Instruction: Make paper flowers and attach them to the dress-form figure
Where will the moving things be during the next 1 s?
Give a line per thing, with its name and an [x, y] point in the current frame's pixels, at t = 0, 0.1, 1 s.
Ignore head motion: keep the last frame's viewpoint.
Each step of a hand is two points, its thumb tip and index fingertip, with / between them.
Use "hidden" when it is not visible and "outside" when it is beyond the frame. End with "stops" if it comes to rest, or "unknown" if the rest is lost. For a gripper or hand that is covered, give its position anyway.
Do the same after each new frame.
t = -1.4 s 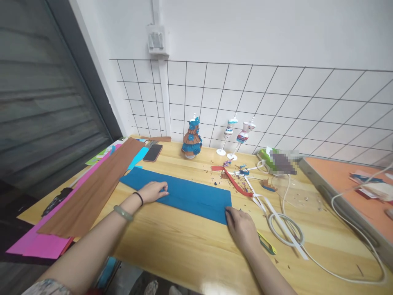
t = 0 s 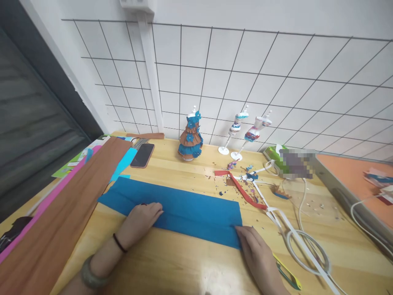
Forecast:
left hand: [162, 212]/[158, 214] [162, 212]/[158, 214] [200, 282]/[205, 236]
right hand: [241, 237]/[235, 230] [240, 236]/[234, 229] [214, 258]/[210, 239]

